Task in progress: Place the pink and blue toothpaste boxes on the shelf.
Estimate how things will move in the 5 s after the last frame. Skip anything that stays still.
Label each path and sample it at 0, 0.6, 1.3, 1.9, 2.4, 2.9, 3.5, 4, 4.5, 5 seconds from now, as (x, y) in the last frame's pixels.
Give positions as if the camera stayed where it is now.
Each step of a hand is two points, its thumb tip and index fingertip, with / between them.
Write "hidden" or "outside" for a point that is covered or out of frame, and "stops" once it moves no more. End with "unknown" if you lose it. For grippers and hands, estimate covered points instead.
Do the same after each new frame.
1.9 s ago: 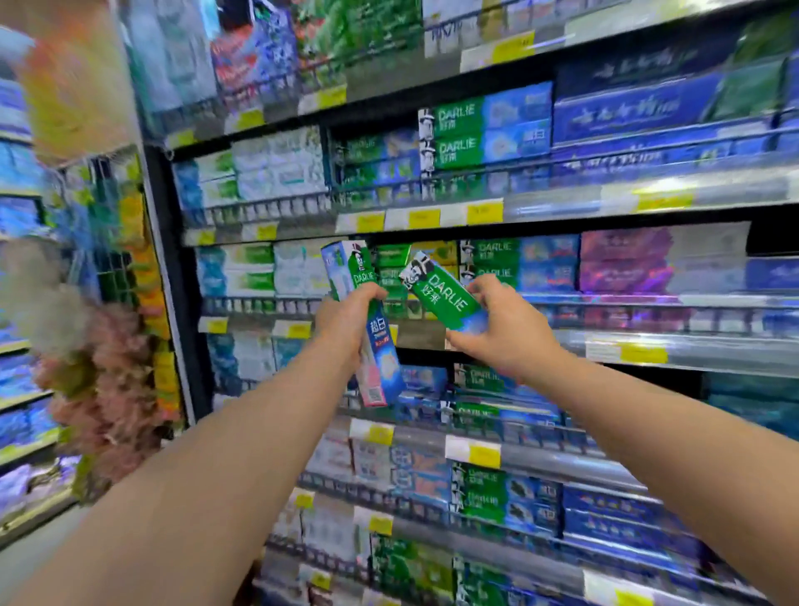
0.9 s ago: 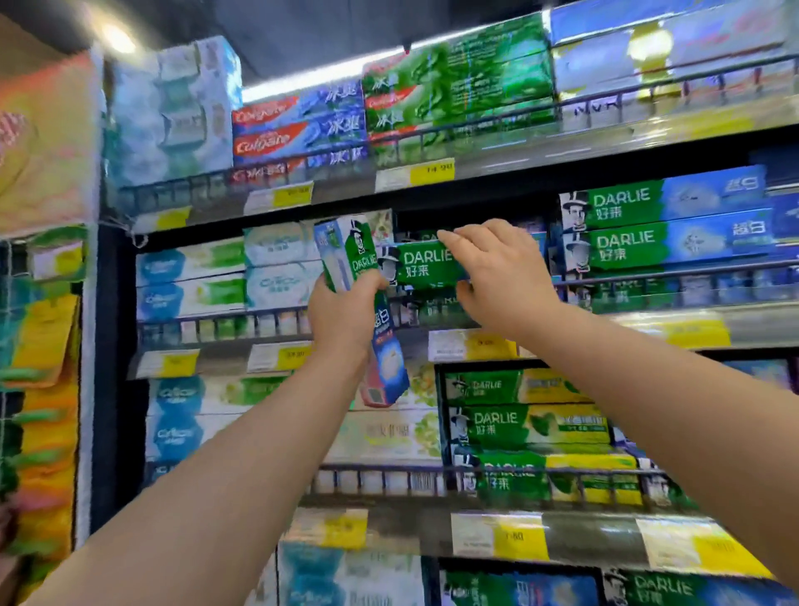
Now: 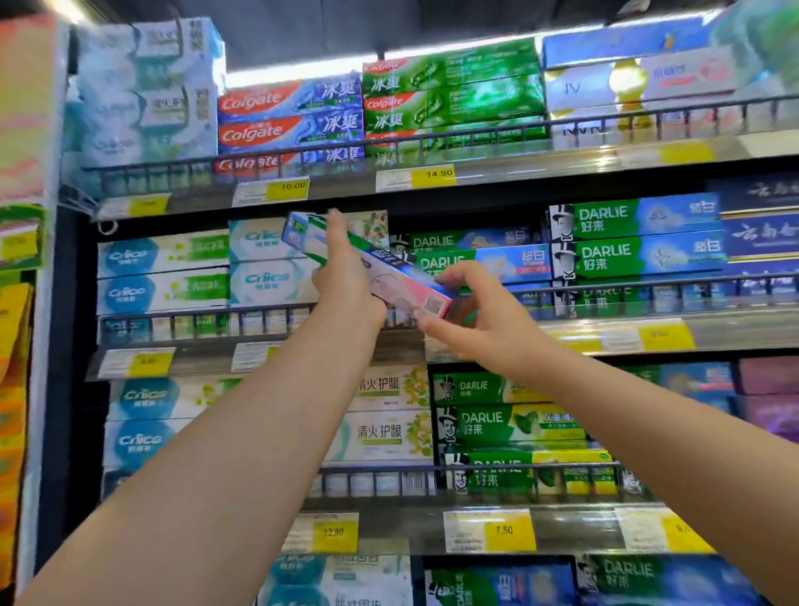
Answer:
green, blue and pink Darlie toothpaste box: (479, 265) (479, 265) (479, 265) (479, 265) (479, 265) (453, 266) (460, 266) (470, 266) (474, 269) hidden
green, blue and pink Darlie toothpaste box: (370, 265) (448, 215) (466, 226) (464, 226) (459, 229) (449, 226) (458, 228) (467, 230) (473, 235) hidden
left hand: (346, 202)/(356, 246) (371, 220)/(360, 228) (406, 235)/(391, 242) (402, 253)/(379, 232) (389, 235)/(377, 237) (388, 250)/(367, 239) (388, 243)/(386, 249) (399, 246)/(399, 255) (502, 351)/(492, 340) outside
right hand: (417, 318)/(431, 282) (520, 214)/(528, 199) (536, 214)/(544, 217) (533, 212)/(544, 210) (533, 223)/(537, 221) (520, 220)/(529, 221) (538, 231)/(539, 240) (548, 233)/(548, 242) (598, 347)/(620, 353) outside

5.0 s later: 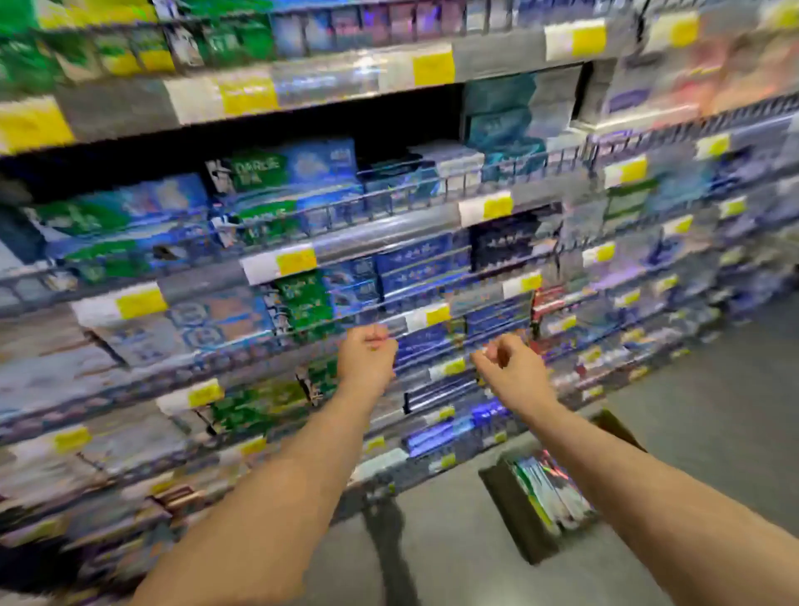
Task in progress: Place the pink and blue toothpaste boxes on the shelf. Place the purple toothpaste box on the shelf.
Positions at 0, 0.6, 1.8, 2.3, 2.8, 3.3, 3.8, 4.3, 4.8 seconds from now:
blue and silver Yunnan Baiyao toothpaste box: hidden hidden (587, 469) (611, 459) (636, 353) (701, 196) (700, 56) outside outside
blue and silver Yunnan Baiyao toothpaste box: hidden hidden (577, 473) (591, 474) (599, 389) (645, 231) (629, 96) (556, 9) (548, 5)
left hand: (388, 343)/(389, 335) (523, 388)/(530, 390) (576, 475)/(571, 472) (598, 472)/(577, 469) (617, 391)/(594, 390) (661, 220)/(646, 216) (652, 37)/(626, 54) outside outside
right hand: (470, 353)/(493, 364) (594, 405)/(606, 407) (583, 475)/(582, 467) (613, 458)/(611, 451) (631, 362)/(636, 353) (690, 213)/(703, 195) (690, 85)/(686, 33) (596, 4)/outside outside

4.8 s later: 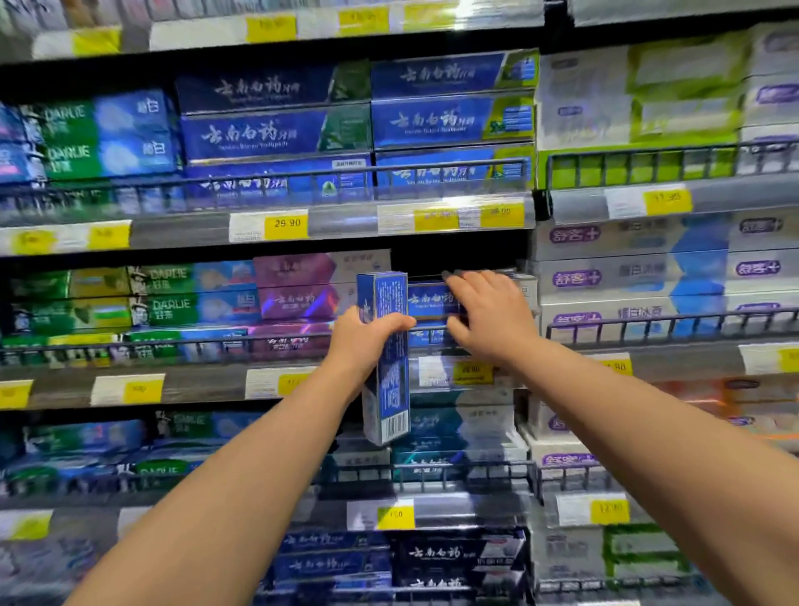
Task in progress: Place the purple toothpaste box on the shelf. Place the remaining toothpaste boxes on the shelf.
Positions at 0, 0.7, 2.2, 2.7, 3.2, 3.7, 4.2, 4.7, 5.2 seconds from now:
blue and silver Yunnan Baiyao toothpaste box: (386, 356) (420, 313) (464, 262) (464, 262) hidden hidden hidden hidden hidden
left hand: (415, 320)/(397, 319) (353, 294)/(323, 287) (395, 281)/(397, 289) (392, 280)/(392, 297) (462, 547)/(453, 538) outside outside outside outside
right hand: (448, 313)/(447, 269) (493, 324)/(498, 330) (532, 271)/(533, 272) (535, 268)/(537, 278) (547, 541)/(567, 561) outside outside outside outside

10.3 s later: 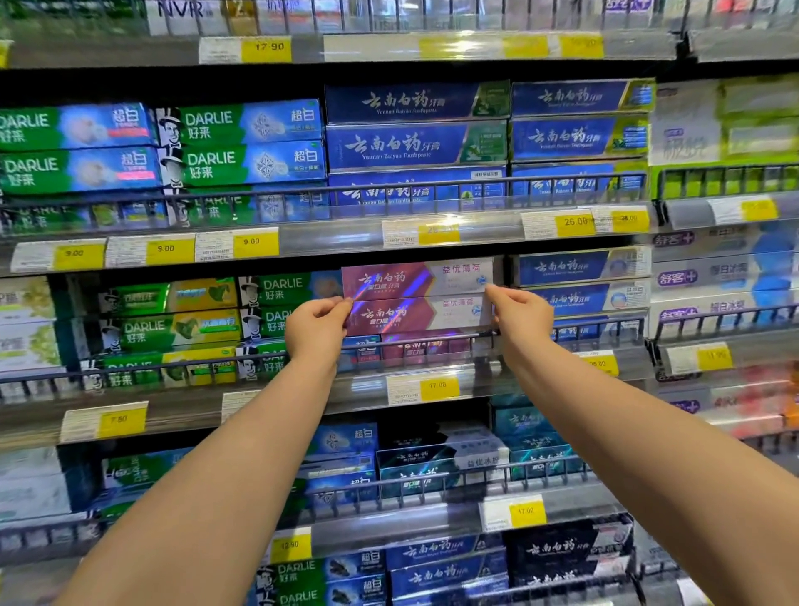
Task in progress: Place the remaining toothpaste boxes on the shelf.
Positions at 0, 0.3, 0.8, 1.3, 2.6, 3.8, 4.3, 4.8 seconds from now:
purple and silver toothpaste box: (421, 314) (438, 313) (446, 312) stops
purple and silver toothpaste box: (418, 279) (436, 277) (446, 277) hidden hidden hidden hidden (452, 275)
green, blue and orange Darlie toothpaste box: hidden hidden hidden hidden outside outside outside (261, 547)
left hand: (347, 300)/(343, 301) (367, 297)/(368, 302) (380, 296)/(372, 299) (506, 522)/(506, 522) outside outside (589, 593)/outside (286, 465)/(220, 494)
right hand: (489, 285)/(486, 290) (507, 289)/(504, 290) (523, 286)/(525, 289) (578, 545)/(595, 568) outside outside outside (419, 582)/(418, 510)

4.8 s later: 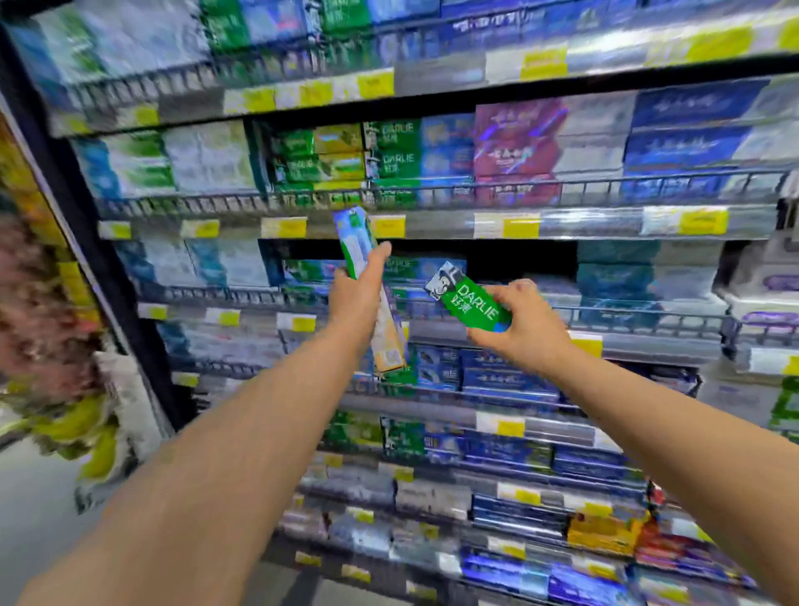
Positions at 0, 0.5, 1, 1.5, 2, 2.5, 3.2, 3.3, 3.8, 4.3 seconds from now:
green, blue and orange Darlie toothpaste box: (489, 312) (334, 176) (307, 143) (255, 142) (255, 142) (255, 142) (255, 142) (255, 142) (246, 133) (270, 135)
green, blue and orange Darlie toothpaste box: (371, 294) (316, 216) (320, 187) (337, 183) (366, 151) (402, 128) (392, 129) (392, 130) (389, 131) (409, 128)
left hand: (386, 242)/(348, 264) (328, 187)/(310, 180) (329, 158)/(313, 151) (330, 146)/(330, 172) (305, 149)/(315, 144) (354, 136)/(347, 140) (349, 157)/(339, 144) (343, 150)/(339, 142) (336, 146)/(338, 151) (353, 144)/(356, 150)
right hand: (468, 337)/(477, 302) (410, 227)/(414, 187) (386, 184)/(383, 147) (373, 175)/(385, 152) (410, 165)/(420, 146) (450, 125)/(467, 122) (438, 125)/(452, 123) (445, 129)/(455, 127) (448, 138)/(449, 144) (471, 138)/(478, 142)

